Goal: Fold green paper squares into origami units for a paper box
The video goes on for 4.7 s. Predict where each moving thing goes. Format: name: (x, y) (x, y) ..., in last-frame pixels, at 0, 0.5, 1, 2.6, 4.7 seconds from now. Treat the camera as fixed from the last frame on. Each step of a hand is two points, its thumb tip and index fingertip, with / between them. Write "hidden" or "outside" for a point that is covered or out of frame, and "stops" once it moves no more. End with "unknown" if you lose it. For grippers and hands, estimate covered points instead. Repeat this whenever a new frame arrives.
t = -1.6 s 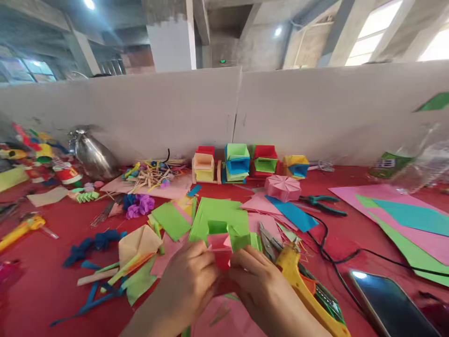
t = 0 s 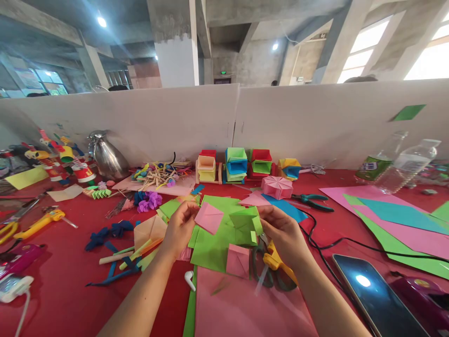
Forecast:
pink origami unit stack: (209, 218) (219, 233) (218, 234) (225, 230) (218, 224)
green origami unit: (246, 226) (244, 241) (208, 287) stops
yellow hot glue gun: (279, 263) (279, 263) (279, 263) (265, 258) hidden
left hand: (201, 212)/(199, 214) (216, 225)/(215, 231) (213, 223)/(215, 228) (223, 235)/(213, 233) (214, 227)/(206, 229)
right hand: (254, 216)/(249, 213) (249, 232)/(246, 231) (267, 229)/(262, 229) (200, 222)/(201, 209) unknown

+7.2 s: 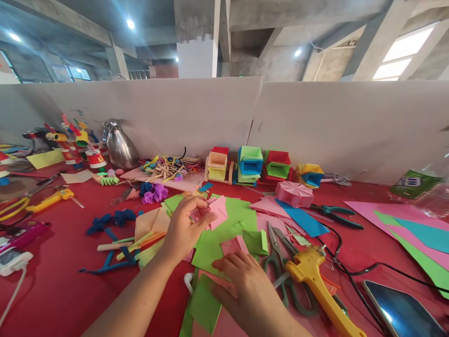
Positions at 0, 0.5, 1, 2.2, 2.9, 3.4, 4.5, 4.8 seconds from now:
pink origami unit stack: (217, 212) (219, 215) (221, 218) (225, 224) (243, 247) (244, 248) (244, 247) (244, 240)
green origami unit: (206, 302) (222, 286) (226, 295) (234, 284) (268, 280) (266, 279) (262, 278) (259, 273)
left hand: (214, 211)/(207, 216) (216, 214)/(210, 218) (218, 216)/(211, 220) (223, 223)/(215, 226) (244, 277)/(233, 264) (251, 290)/(236, 273) (251, 275)/(243, 265) (245, 258)/(248, 261)
right hand: (217, 281)/(212, 273) (234, 261)/(221, 260) (239, 278)/(218, 270) (242, 269)/(227, 272) (266, 258)/(262, 263) (263, 256)/(263, 263) (260, 255)/(258, 268) (260, 249)/(254, 260)

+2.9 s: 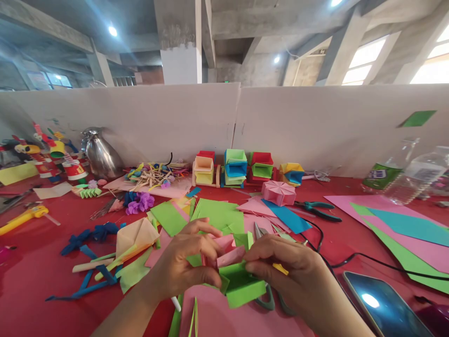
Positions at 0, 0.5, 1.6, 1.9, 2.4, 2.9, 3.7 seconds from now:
pink origami unit stack: (224, 251) (225, 251) (225, 251) (226, 244) (227, 245) (223, 240) (198, 213)
green origami unit: (242, 284) (242, 282) (238, 282) (235, 277) (233, 280) (230, 282) (204, 222)
left hand: (226, 282)/(214, 270) (230, 296)/(217, 279) (231, 279)/(225, 269) (227, 262)/(230, 265) (226, 263)/(232, 269) (225, 260)/(224, 275) (193, 223)/(198, 231)
right hand: (246, 260)/(242, 265) (244, 257)/(245, 265) (242, 257)/(240, 271) (241, 252)/(235, 263) (240, 260)/(234, 275) (235, 262)/(233, 278) (240, 240)/(229, 232)

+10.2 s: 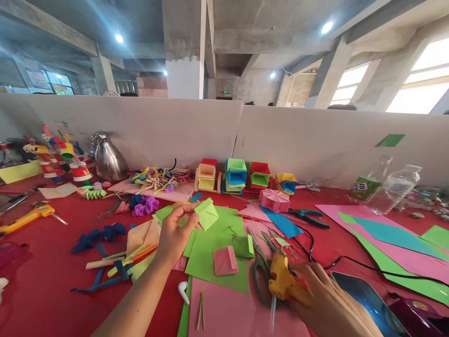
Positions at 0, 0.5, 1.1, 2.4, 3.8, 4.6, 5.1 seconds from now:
pink origami unit stack: (196, 217) (196, 219) (214, 226) (223, 231) (219, 231) (222, 228) (217, 225)
green origami unit: (206, 214) (207, 217) (229, 239) (237, 245) (227, 253) (228, 248) (218, 240)
pink origami unit: (225, 261) (221, 263) (246, 261) (250, 267) (231, 272) (237, 264) (223, 255)
yellow hot glue gun: (284, 280) (291, 267) stops
left hand: (198, 214)/(198, 208) (199, 213)/(199, 212) (221, 239)/(223, 237) (235, 261)/(238, 263) (224, 261)/(223, 274) (228, 254)/(231, 263) (222, 240)/(222, 249)
right hand: (300, 291)/(292, 271) (235, 261)/(220, 266) (252, 249)/(241, 256) (251, 252)/(244, 258) (237, 265)/(234, 278) (236, 255)/(234, 263) (232, 262)/(226, 267)

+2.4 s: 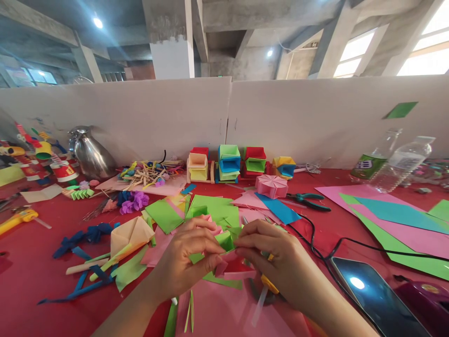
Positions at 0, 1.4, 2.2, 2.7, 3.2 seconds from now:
pink origami unit stack: (209, 225) (208, 224) (210, 220) (205, 217) (206, 214)
green origami unit: (224, 240) (216, 247) (217, 242) (206, 234) (209, 228)
pink origami unit: (235, 266) (218, 269) (224, 261) (208, 251) (216, 247)
left hand: (222, 257)/(226, 259) (213, 256)/(212, 270) (217, 249)/(220, 258) (210, 234)/(211, 243) (217, 247)/(212, 253)
right hand: (241, 246)/(232, 253) (228, 259)/(224, 273) (226, 248)/(223, 258) (220, 258)/(214, 263) (239, 231)/(230, 230)

